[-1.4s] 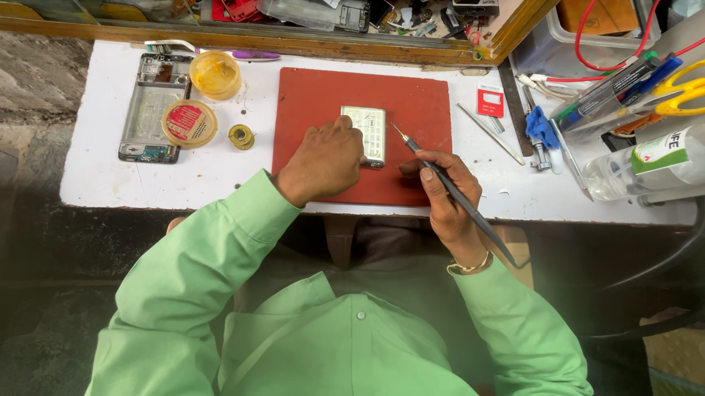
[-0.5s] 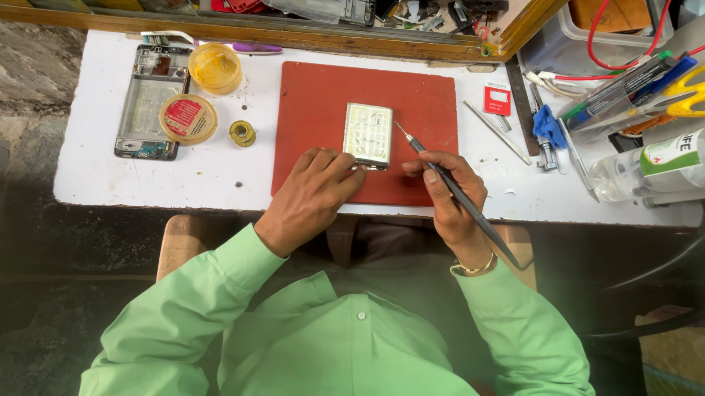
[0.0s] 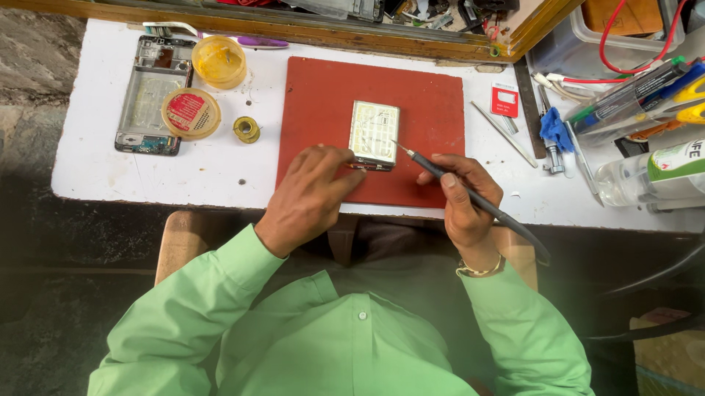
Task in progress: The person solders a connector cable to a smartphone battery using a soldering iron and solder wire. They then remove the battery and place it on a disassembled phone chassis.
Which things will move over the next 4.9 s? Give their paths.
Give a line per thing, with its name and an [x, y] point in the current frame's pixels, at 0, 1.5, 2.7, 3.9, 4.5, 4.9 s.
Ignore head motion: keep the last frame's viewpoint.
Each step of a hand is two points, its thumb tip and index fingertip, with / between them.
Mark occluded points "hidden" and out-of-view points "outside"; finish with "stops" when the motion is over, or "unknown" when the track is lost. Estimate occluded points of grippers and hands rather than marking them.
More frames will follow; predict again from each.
black soldering iron: [460, 187] [439, 199] [347, 171] [359, 174] stops
thin metal scalpel tool: [504, 134] [504, 134] [499, 129] [405, 175] stops
left hand: [338, 186]/[360, 169] [317, 172]/[297, 155] [361, 177]/[354, 167] [352, 194]/[366, 169] stops
right hand: [448, 176]/[438, 160] [434, 209]/[438, 189] [493, 137]/[504, 125] [421, 180]/[414, 171] [426, 187]/[409, 164] [426, 180]/[407, 166]

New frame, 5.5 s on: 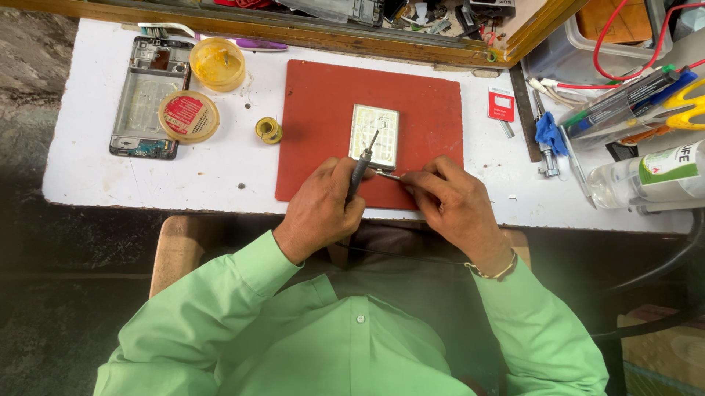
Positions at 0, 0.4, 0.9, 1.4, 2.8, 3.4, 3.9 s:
black soldering iron: [357, 176] [357, 176] [358, 176] [358, 177] [390, 197] [479, 196] [484, 182]
thin metal scalpel tool: [402, 178] [402, 175] [401, 176] [402, 177] [498, 147] stops
left hand: [350, 195]/[365, 173] [351, 196]/[365, 173] [351, 196]/[365, 172] [352, 196]/[366, 173] [384, 179]/[408, 212] [340, 178]/[298, 146] [275, 138]/[257, 124]
right hand: [412, 187]/[404, 176] [417, 183]/[406, 174] [416, 183]/[406, 175] [413, 181]/[408, 177] [368, 297]/[376, 265] [518, 220]/[486, 188] [518, 181]/[480, 171]

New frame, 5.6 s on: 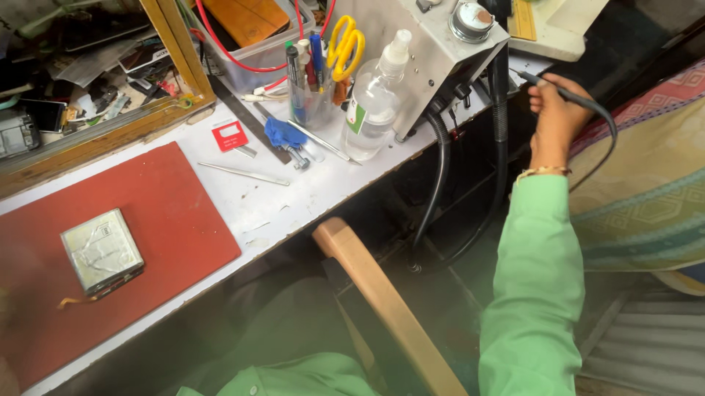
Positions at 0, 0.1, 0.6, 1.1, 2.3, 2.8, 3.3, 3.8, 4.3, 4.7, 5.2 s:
black soldering iron: [564, 93] [554, 85] [543, 77] [506, 132] outside [236, 200] [237, 222] [194, 254] [202, 251] [204, 256] [265, 238]
yellow solder wire spool: hidden hidden outside [33, 294] [32, 297] [61, 291] [92, 294] [106, 302] [100, 301] [106, 297] [101, 295]
left hand: [34, 295]/[16, 294] [28, 299]/[10, 298] [22, 301]/[3, 296] [69, 286]/[49, 276] [88, 282]/[66, 266] [115, 278]/[95, 262] [142, 285]/[130, 263] [158, 295]/[139, 274] [148, 296]/[128, 271] [144, 300]/[137, 270] [143, 292]/[127, 272]
right hand: [542, 64]/[547, 56] [526, 59]/[529, 51] [512, 56]/[511, 43] [522, 161]/[513, 152] outside [236, 190]/[231, 198] [233, 211]/[226, 214] [159, 275]/[153, 248] [169, 271]/[169, 247] [171, 279]/[172, 252] [272, 237]/[251, 223]

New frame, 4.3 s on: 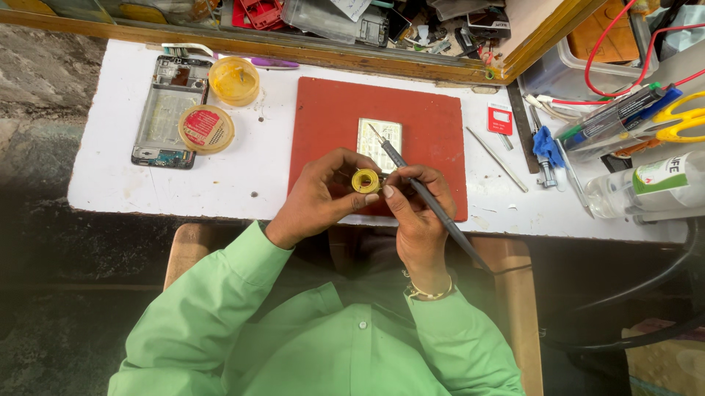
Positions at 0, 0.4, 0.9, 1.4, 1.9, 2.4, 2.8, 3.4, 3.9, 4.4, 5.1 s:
black soldering iron: [425, 194] [425, 198] [472, 218] [468, 237] [460, 240] stops
right hand: [391, 190]/[404, 174] [388, 197]/[405, 178] [482, 222]/[467, 198] [449, 227]/[454, 214] [432, 223]/[436, 210] [426, 222]/[429, 210] stops

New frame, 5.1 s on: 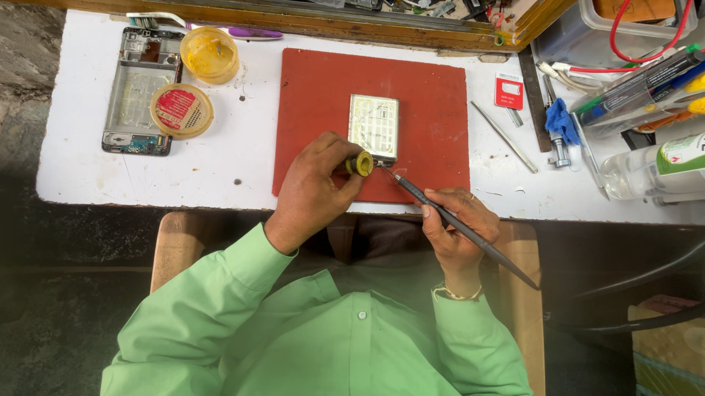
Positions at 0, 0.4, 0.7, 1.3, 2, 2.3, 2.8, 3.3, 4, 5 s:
yellow solder wire spool: [361, 164] [362, 163] [361, 164] [364, 163] [366, 165] [366, 164] [254, 95] [238, 100] stops
left hand: [362, 171]/[362, 156] [363, 171]/[364, 157] [363, 173]/[363, 156] [364, 171]/[365, 156] [366, 172]/[366, 156] [367, 170]/[365, 155] [269, 111]/[253, 93] [252, 114]/[218, 76] [351, 164]/[337, 154] [353, 164]/[343, 158]

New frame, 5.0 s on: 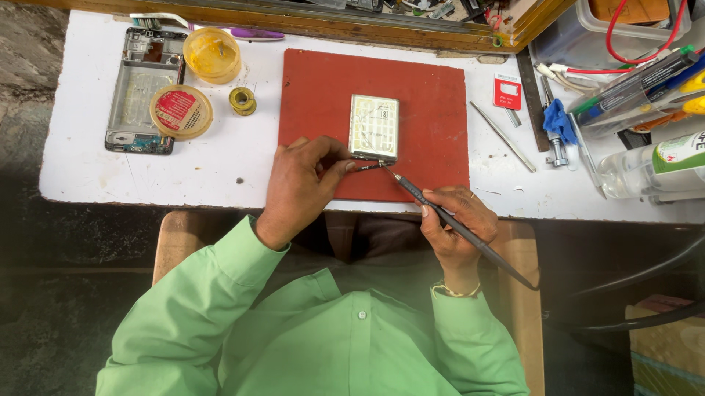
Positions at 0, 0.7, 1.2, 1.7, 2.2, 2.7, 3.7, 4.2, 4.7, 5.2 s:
black soldering iron: [457, 227] [485, 213] [487, 207] [486, 209] [484, 207] [484, 208] [479, 207] [480, 207] [483, 208] [486, 206]
silver phone battery: [374, 128] [374, 128] [374, 128] [374, 128] [374, 128] [374, 128] [374, 128] [377, 126] [387, 77] [377, 116]
battery connector strip with orange flex cable: [363, 167] [355, 159] [332, 101] [330, 87] [333, 73] stops
left hand: [354, 163]/[343, 158] [334, 151]/[328, 144] [308, 96]/[300, 93] [310, 76]/[300, 74] [322, 50]/[314, 49] [311, 35]/[299, 26] [340, 144]/[348, 134] [347, 149]/[359, 113] [364, 71]/[362, 67] [359, 107]/[361, 112]
right hand: [424, 202]/[429, 191] [466, 200]/[470, 189] [470, 195]/[472, 184] [466, 194]/[469, 183] [464, 192]/[467, 181] [463, 193]/[466, 182] [463, 197]/[467, 186] [465, 196]/[469, 185] [467, 196]/[470, 184] [474, 197]/[476, 184]

